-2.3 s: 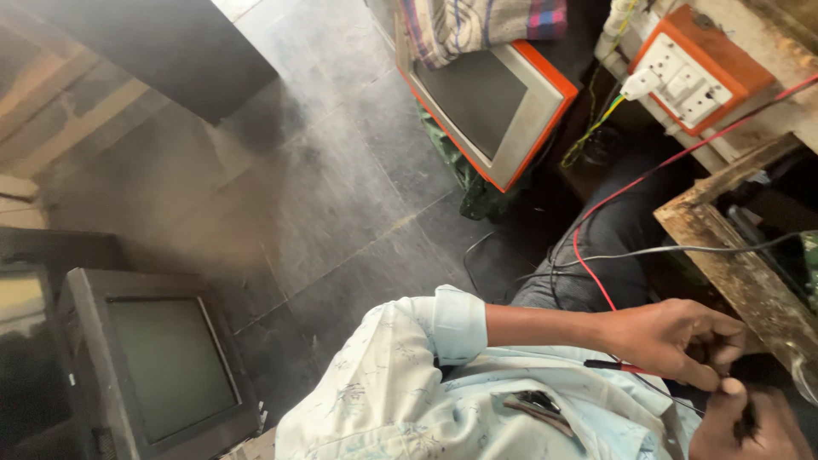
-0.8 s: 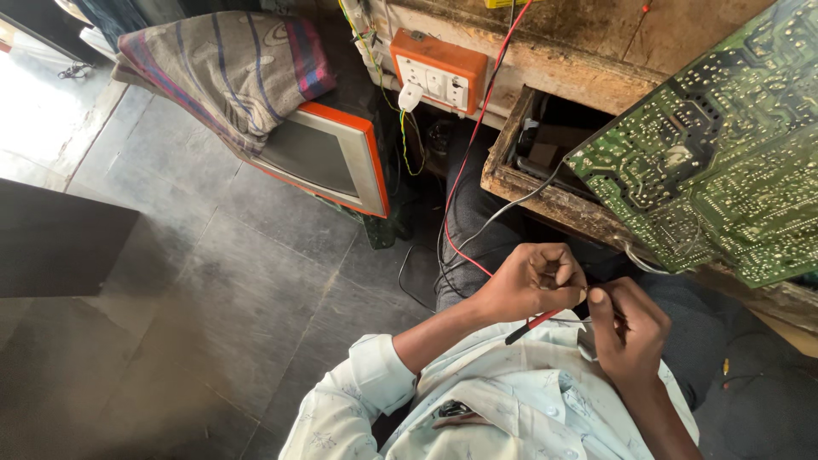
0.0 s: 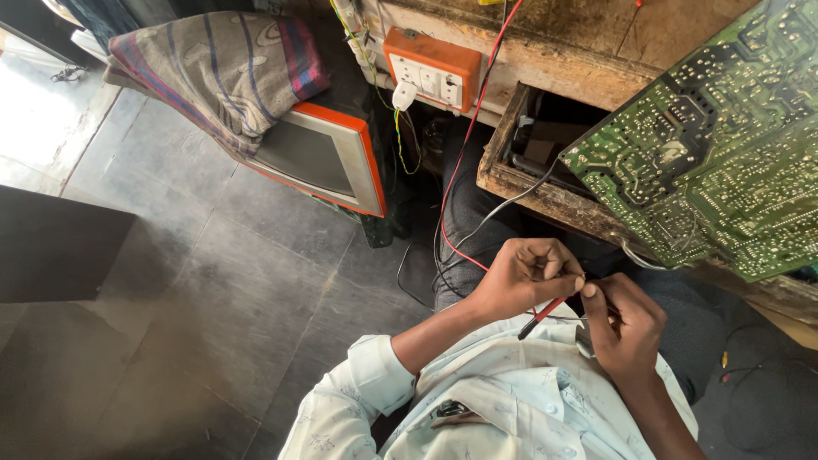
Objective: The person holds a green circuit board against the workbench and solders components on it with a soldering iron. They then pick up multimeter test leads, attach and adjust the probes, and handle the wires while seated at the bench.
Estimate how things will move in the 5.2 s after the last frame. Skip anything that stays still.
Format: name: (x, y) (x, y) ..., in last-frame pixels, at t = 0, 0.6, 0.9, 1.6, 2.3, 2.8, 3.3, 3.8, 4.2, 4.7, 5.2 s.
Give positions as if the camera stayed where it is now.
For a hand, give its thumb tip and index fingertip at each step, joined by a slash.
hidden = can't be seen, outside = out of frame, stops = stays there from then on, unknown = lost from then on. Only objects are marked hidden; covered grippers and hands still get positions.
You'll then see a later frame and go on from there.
red multimeter probe with lead: (546, 312) (538, 325) (527, 330) (530, 326) (548, 295) (588, 283) (604, 268) (603, 270) (601, 269) (634, 285) (579, 290)
black multimeter probe with lead: hidden (621, 324) (615, 329) (609, 318) (588, 314) (573, 311) (577, 311) (574, 316) (571, 319) (538, 305) (527, 322)
small black electronic component: (584, 286) (585, 287) hidden hidden hidden (560, 254) (575, 284) (577, 285) (574, 286) (558, 270) (574, 278)
left hand: (574, 282)/(547, 281) (573, 298)/(541, 288) (575, 302)/(543, 294) (571, 302)/(535, 292) (559, 263)/(525, 268) (554, 258)/(559, 246) (565, 277)/(566, 265) (567, 281)/(567, 273) (566, 281)/(566, 267) (549, 266)/(531, 252) (563, 290)/(538, 282)
right hand: (588, 284)/(591, 292) (593, 289)/(595, 289) (587, 290)/(593, 296) (584, 292)/(592, 298) (559, 323)/(555, 309) (561, 324)/(568, 307) (567, 302)/(578, 287) (565, 301)/(575, 288) (562, 301)/(571, 288) (621, 297)/(651, 283) (586, 284)/(587, 268)

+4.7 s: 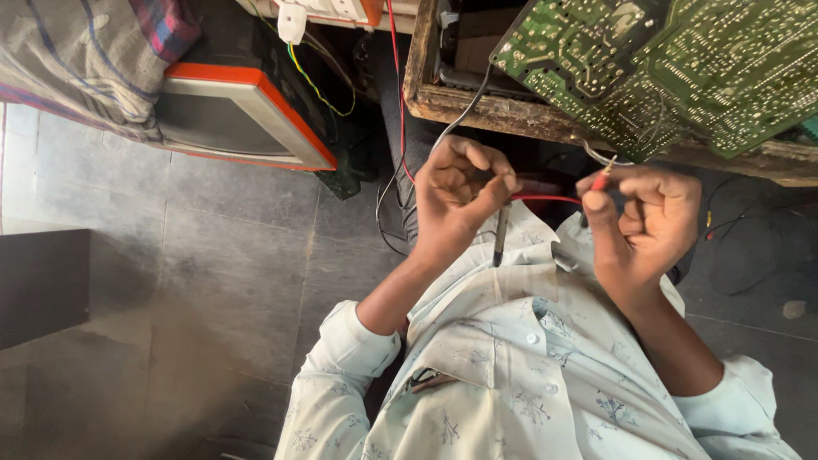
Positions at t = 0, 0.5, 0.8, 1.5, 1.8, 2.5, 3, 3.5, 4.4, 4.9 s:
red multimeter probe with lead: (599, 183) (542, 200) hidden hidden hidden hidden hidden (574, 202) hidden hidden
black multimeter probe with lead: (502, 227) (495, 247) (491, 242) (496, 247) (499, 249) (505, 245) (502, 246) (500, 248) (520, 238) (514, 240)
small black electronic component: (516, 184) (536, 188) (535, 185) (530, 189) (531, 188) (538, 191) (536, 191) (533, 195) (544, 188) (543, 192)
left hand: (506, 181)/(483, 171) (527, 203)/(498, 202) (530, 205)/(500, 198) (530, 205)/(498, 203) (529, 206)/(498, 204) (534, 206)/(499, 201) (534, 208)/(501, 202) (534, 212)/(502, 206) (531, 196)/(490, 201) (533, 197)/(491, 202)
right hand: (587, 199)/(618, 175) (549, 192)/(548, 173) (542, 186)/(546, 178) (538, 193)/(542, 179) (537, 195)/(542, 185) (539, 194)/(546, 188) (540, 193)/(551, 191) (541, 199)/(549, 199) (551, 194)/(553, 179) (563, 182)/(557, 169)

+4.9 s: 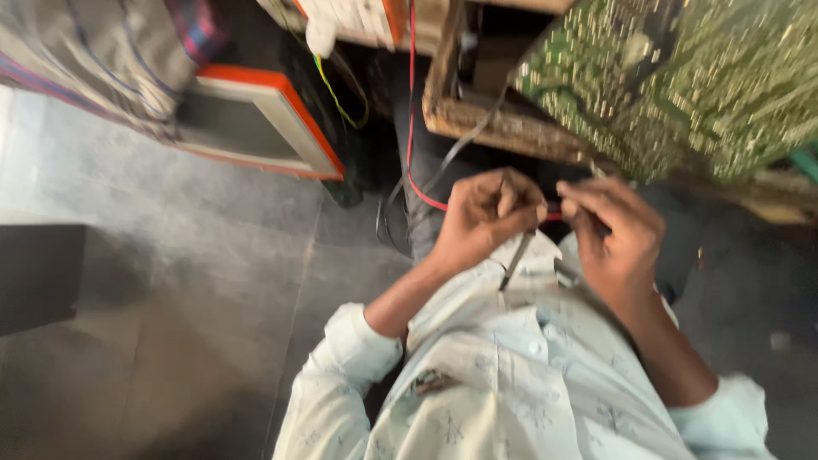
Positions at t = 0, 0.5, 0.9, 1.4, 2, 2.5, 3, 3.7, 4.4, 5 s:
red multimeter probe with lead: hidden hidden hidden hidden hidden hidden hidden (563, 214) (579, 224) (551, 219)
black multimeter probe with lead: (519, 254) (511, 270) (505, 274) (505, 273) (504, 274) (505, 271) (506, 274) (509, 262) (497, 258) (521, 242)
small black electronic component: (549, 209) (548, 212) (548, 224) (544, 223) (544, 226) (546, 225) (548, 230) (545, 211) (544, 214) (544, 203)
left hand: (538, 213)/(498, 216) (543, 229)/(497, 227) (537, 229)/(505, 227) (534, 228)/(490, 227) (532, 232)/(487, 227) (535, 231)/(489, 226) (538, 237)/(490, 227) (536, 219)/(491, 225) (537, 223)/(510, 227) (534, 205)/(521, 201)
right hand: (568, 201)/(563, 188) (555, 211)/(555, 203) (552, 217)/(558, 209) (549, 215)/(559, 211) (545, 220)/(555, 213) (550, 217)/(556, 213) (552, 220)/(559, 215) (552, 215)/(562, 201) (552, 204)/(556, 206) (548, 207)/(548, 198)

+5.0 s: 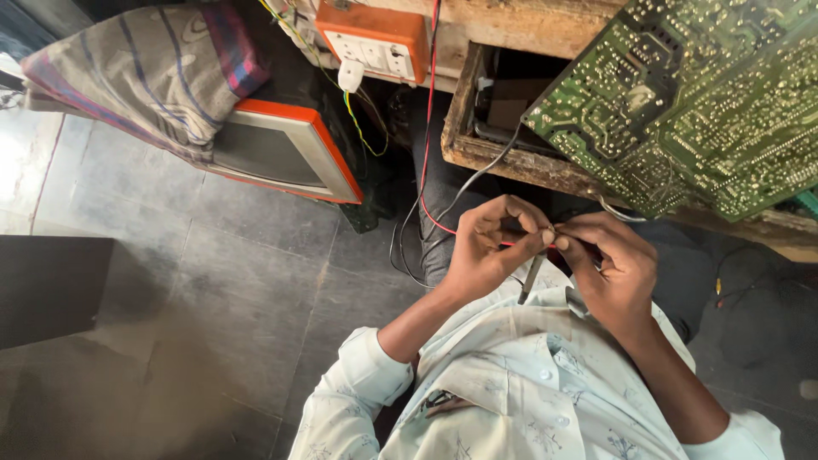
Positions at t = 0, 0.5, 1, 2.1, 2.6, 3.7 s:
red multimeter probe with lead: (562, 249) (577, 254) (592, 259) (539, 283) (572, 283) hidden
black multimeter probe with lead: (533, 271) (537, 269) (559, 259) (528, 279) (571, 289) hidden
left hand: (546, 236)/(533, 232) (544, 231)/(534, 219) (535, 222)/(539, 208) outside (444, 250)/(438, 252) (441, 267)/(415, 260)
right hand: (560, 237)/(560, 229) (554, 241)/(556, 230) (552, 249)/(562, 226) (520, 291)/(515, 277) (558, 294)/(552, 276) (613, 253)/(613, 243)

